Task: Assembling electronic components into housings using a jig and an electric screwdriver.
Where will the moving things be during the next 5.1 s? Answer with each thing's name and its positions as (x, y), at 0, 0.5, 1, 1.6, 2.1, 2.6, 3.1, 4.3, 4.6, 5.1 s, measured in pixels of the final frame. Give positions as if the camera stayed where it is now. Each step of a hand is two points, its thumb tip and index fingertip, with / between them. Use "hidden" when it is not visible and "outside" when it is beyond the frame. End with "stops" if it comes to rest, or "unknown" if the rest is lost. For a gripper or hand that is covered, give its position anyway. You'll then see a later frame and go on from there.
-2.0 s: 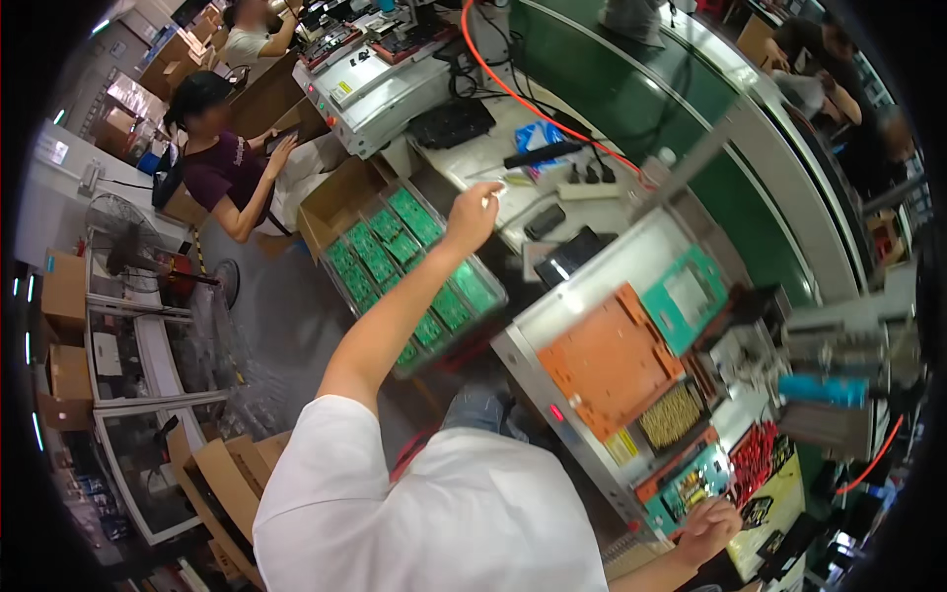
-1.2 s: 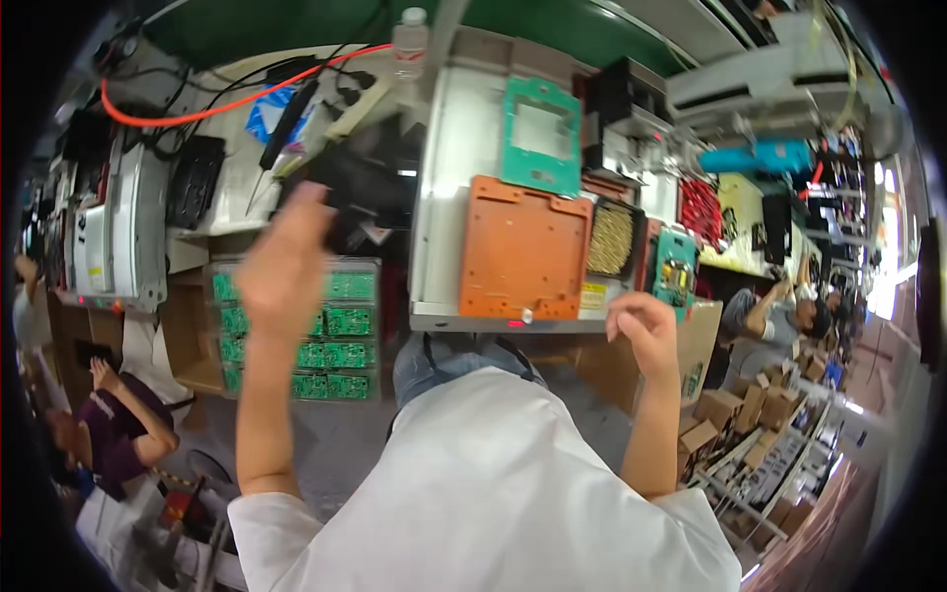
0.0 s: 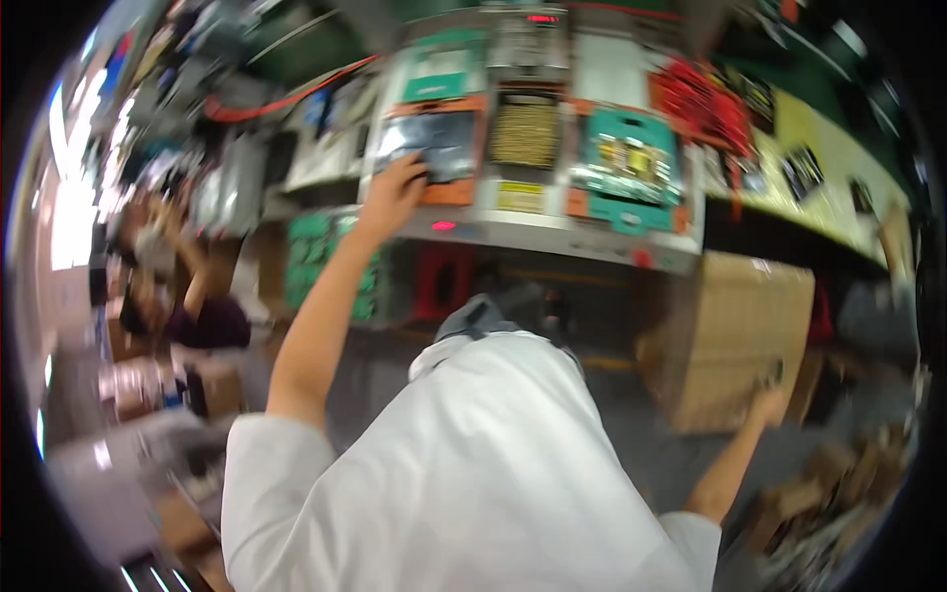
narrow green circuit board: (769, 377) (760, 275) (501, 215) (497, 185) (444, 188) (440, 175) stops
yellow power circuit board: hidden hidden hidden hidden hidden hidden hidden (385, 156) (426, 141) (445, 140)
green hinged jig lid: (442, 67) (442, 67) (442, 67) (442, 67) (484, 65) (437, 153) (451, 154) stops
left hand: (419, 182)/(422, 167) (575, 240)/(582, 207) (513, 240)/(524, 219) (499, 205)/(506, 188) (469, 213)/(471, 194) (465, 199)/(463, 222) (475, 204)/(476, 217) (489, 214)/(491, 200) (494, 212)/(486, 187) (497, 209)/(490, 177)
right hand: (764, 378)/(765, 388) (762, 267)/(761, 267) (542, 232)/(538, 221) (566, 207)/(562, 195) (557, 84)/(578, 78) (538, 142)/(531, 131) (540, 182)/(544, 173) (545, 244)/(545, 199) (543, 215)/(542, 183) (547, 208)/(548, 175)

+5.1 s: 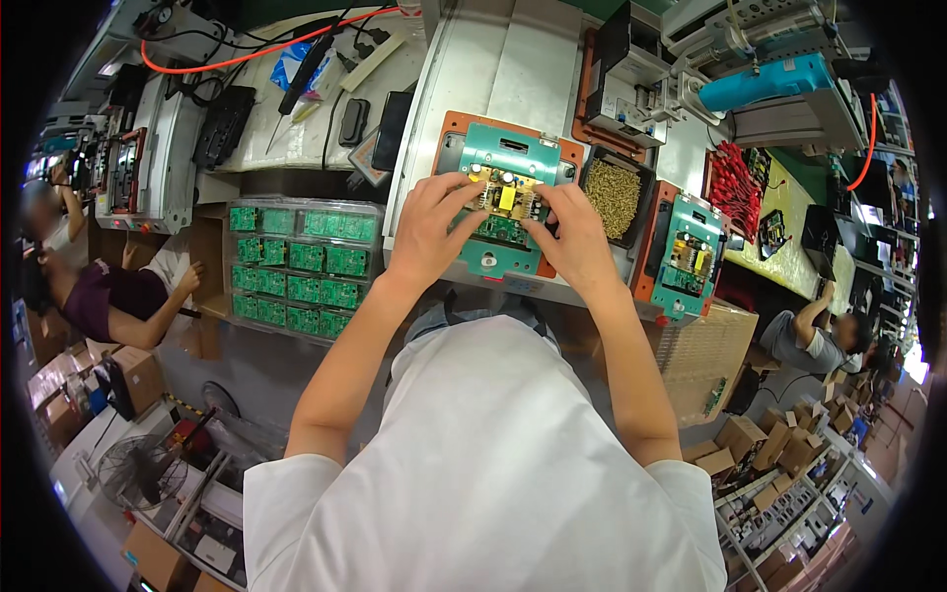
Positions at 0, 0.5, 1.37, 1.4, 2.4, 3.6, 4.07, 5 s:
yellow power circuit board: (507, 195) (582, 115) stops
green hinged jig lid: (688, 258) (688, 258) (674, 271) (679, 271) (759, 199) stops
black housing with circuit boards: (691, 256) (691, 256) (691, 256) (691, 256) (657, 255) (614, 289) (570, 275) (609, 272)
left hand: (477, 216)/(479, 183) (367, 262)/(344, 211) (377, 244)/(348, 205) (375, 241)/(346, 204) (382, 206)/(372, 180) (512, 284)/(497, 233) (483, 272)/(461, 226) (500, 265)/(480, 219)
right hand: (531, 224)/(539, 191) (634, 290)/(639, 283) (607, 306)/(627, 285) (613, 303)/(631, 283) (657, 238)/(654, 226) (604, 199)/(607, 191) (662, 172)/(664, 162) (715, 147)/(723, 117)

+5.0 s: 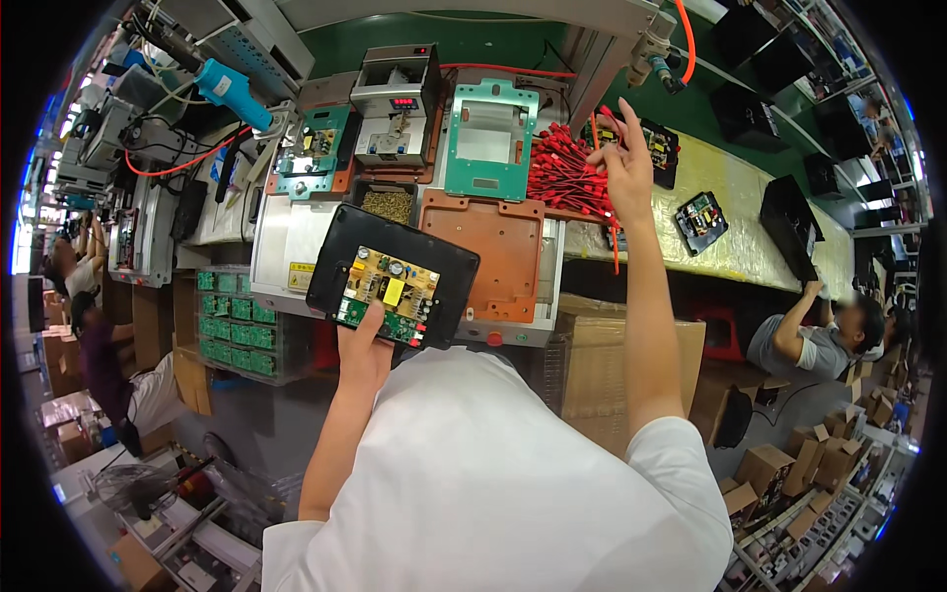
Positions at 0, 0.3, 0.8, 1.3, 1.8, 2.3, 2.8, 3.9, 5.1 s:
black housing with circuit boards: (392, 278) (397, 263) (402, 263) (422, 280) (607, 297) (827, 253) stops
red and black wire lead: (604, 160) (571, 199) (512, 261) (462, 263) (591, 330) hidden hidden hidden hidden
black plastic housing: hidden hidden hidden hidden hidden hidden (160, 212) (244, 177) (659, 235)
left hand: (379, 305)/(367, 268) (388, 292)/(377, 254) (424, 295)/(398, 256) (414, 310)/(392, 273) (500, 297)/(499, 295) (451, 331)/(463, 310) (321, 229)/(328, 214) (261, 224)/(245, 198) (608, 250)/(620, 229)
right hand: (608, 145)/(608, 110) (576, 188)/(570, 174) (502, 260)/(498, 246) (459, 268)/(456, 256) (587, 321)/(582, 304) (707, 287)/(709, 298) (703, 271)/(705, 261) (774, 324)/(774, 317) (726, 409)/(728, 405)

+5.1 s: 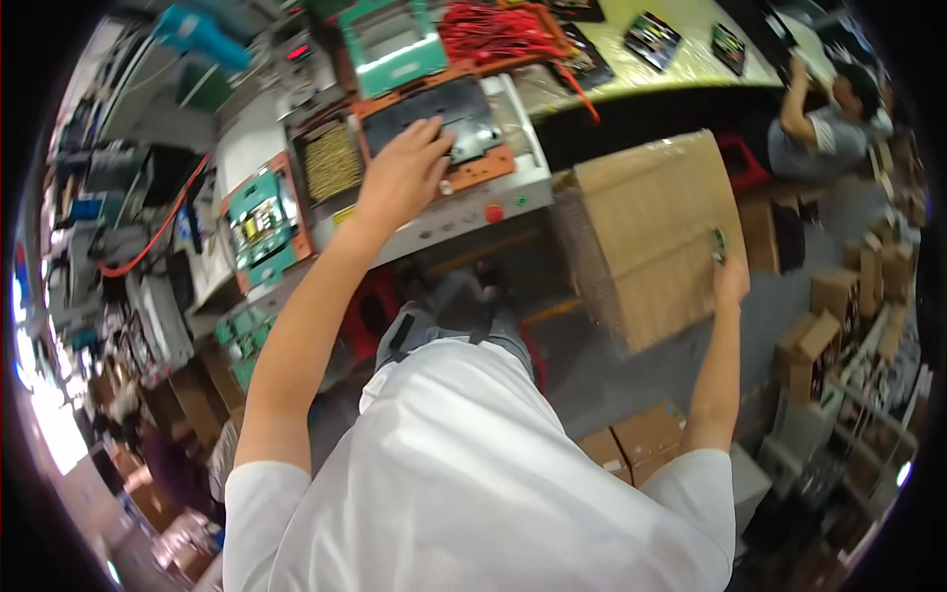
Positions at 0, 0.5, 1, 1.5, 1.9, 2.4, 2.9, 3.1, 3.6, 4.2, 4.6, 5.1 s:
green hinged jig lid: (391, 38) (391, 38) (391, 38) (391, 38) (391, 38) (477, 119) (437, 125) (447, 117) (431, 38) stops
black plastic housing: (432, 126) (414, 115) stops
narrow green circuit board: (719, 246) (733, 235) (462, 216) (461, 141) (467, 148) (459, 142) stops
yellow power circuit board: hidden hidden hidden hidden hidden hidden hidden hidden hidden (288, 280) (265, 257) (351, 189)
left hand: (441, 160)/(445, 135) (473, 249)/(485, 223) (470, 221)/(473, 203) (463, 158)/(459, 140) (466, 168)/(462, 147) (427, 140)/(469, 168) (479, 177)/(456, 200) (514, 165)/(494, 183) (355, 269)/(357, 268) (321, 269)/(306, 270) (298, 266)/(301, 253) (421, 216)/(435, 197)
right hand: (721, 261)/(722, 255) (746, 219)/(744, 214) (534, 180)/(509, 184) (524, 133)/(517, 115) (531, 126)/(519, 100) (542, 14)/(512, 24) (514, 179)/(502, 164) (545, 155)/(549, 147) (604, 99)/(598, 96) (459, 182)/(456, 180) (443, 172)/(430, 160) (493, 214)/(473, 177)

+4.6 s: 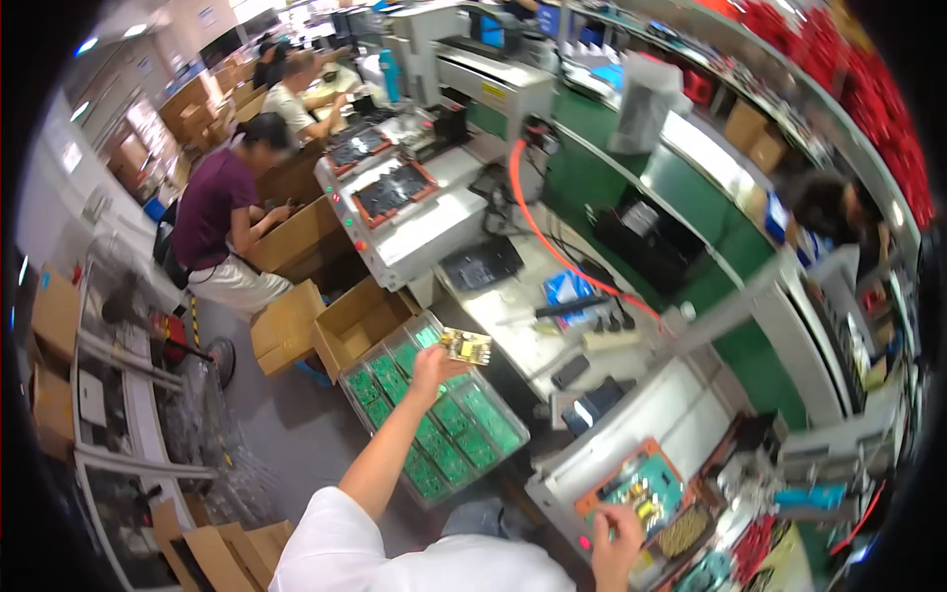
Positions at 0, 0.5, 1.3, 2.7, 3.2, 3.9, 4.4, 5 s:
black plastic housing: (642, 496) (642, 496) (642, 496) (642, 496) (572, 450) (558, 499) (531, 532) (570, 547)
narrow green circuit board: (550, 467) (550, 467) (550, 467) (550, 467) (568, 484) (499, 506) (434, 518) (460, 533)
yellow power circuit board: (642, 499) (642, 499) (642, 499) (642, 499) (569, 454) (532, 499) (507, 528) (544, 544)
green hinged jig lid: (641, 500) (641, 500) (641, 500) (603, 472) (663, 406) (680, 447) stops
yellow power circuit board: (466, 346) (627, 557) (663, 551) (723, 517) stops
left hand: (442, 351)/(455, 347) (555, 514)/(568, 511) (596, 515)/(609, 506) (538, 495)/(552, 491) (649, 364)/(673, 339) (491, 487)/(505, 443) (467, 518)/(478, 477) (495, 531)/(505, 491)
right hand: (593, 515)/(601, 503) (571, 560)/(597, 540) (616, 536)/(632, 520) (580, 556)/(570, 559) (604, 440)/(608, 431) (584, 493)/(590, 485) (704, 480)/(705, 474) (670, 496)/(677, 493)

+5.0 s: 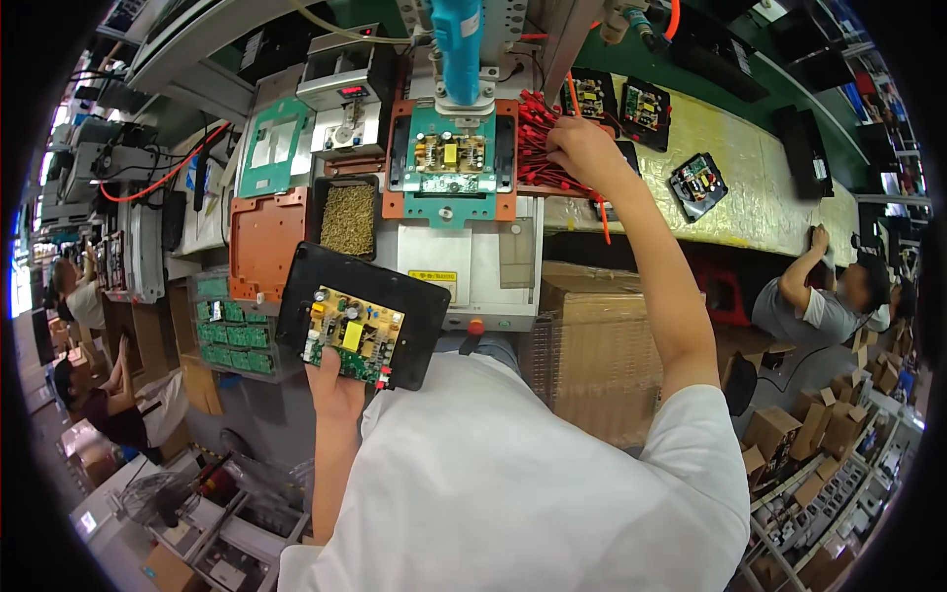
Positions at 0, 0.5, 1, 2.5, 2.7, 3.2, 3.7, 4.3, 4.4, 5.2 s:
black plastic housing: (364, 315) (354, 302) (357, 274) (566, 308) (679, 282) (757, 177) (757, 177) hidden hidden hidden
narrow green circuit board: (348, 366) (350, 347) (390, 306) (512, 293) (655, 279) hidden hidden hidden hidden hidden
yellow power circuit board: (355, 329) (349, 312) (378, 271) (542, 286) (665, 266) (757, 192) hidden hidden hidden hidden
red and black wire lead: (556, 141) (597, 118) (550, 218) (590, 326) (672, 297) hidden hidden hidden hidden hidden
black plastic housing: (167, 215) (167, 215) (167, 215) (167, 215) (167, 215) (167, 215) (167, 215) (172, 232) (163, 225) (302, 214)
left hand: (323, 349)/(321, 305) (323, 333)/(321, 288) (385, 290)/(373, 241) (482, 300)/(487, 287) (470, 325)/(481, 308) (433, 337)/(452, 301) (225, 202)/(218, 194) (187, 250)/(178, 241) (193, 269)/(183, 254) (264, 231)/(268, 208)
right hand: (552, 158)/(556, 150) (613, 129)/(596, 107) (544, 222)/(533, 218) (575, 316)/(569, 297) (668, 299)/(665, 291) (713, 258)/(709, 248) (723, 312)/(719, 316) (738, 358)/(741, 349) (727, 360)/(730, 352) (700, 378)/(702, 376)

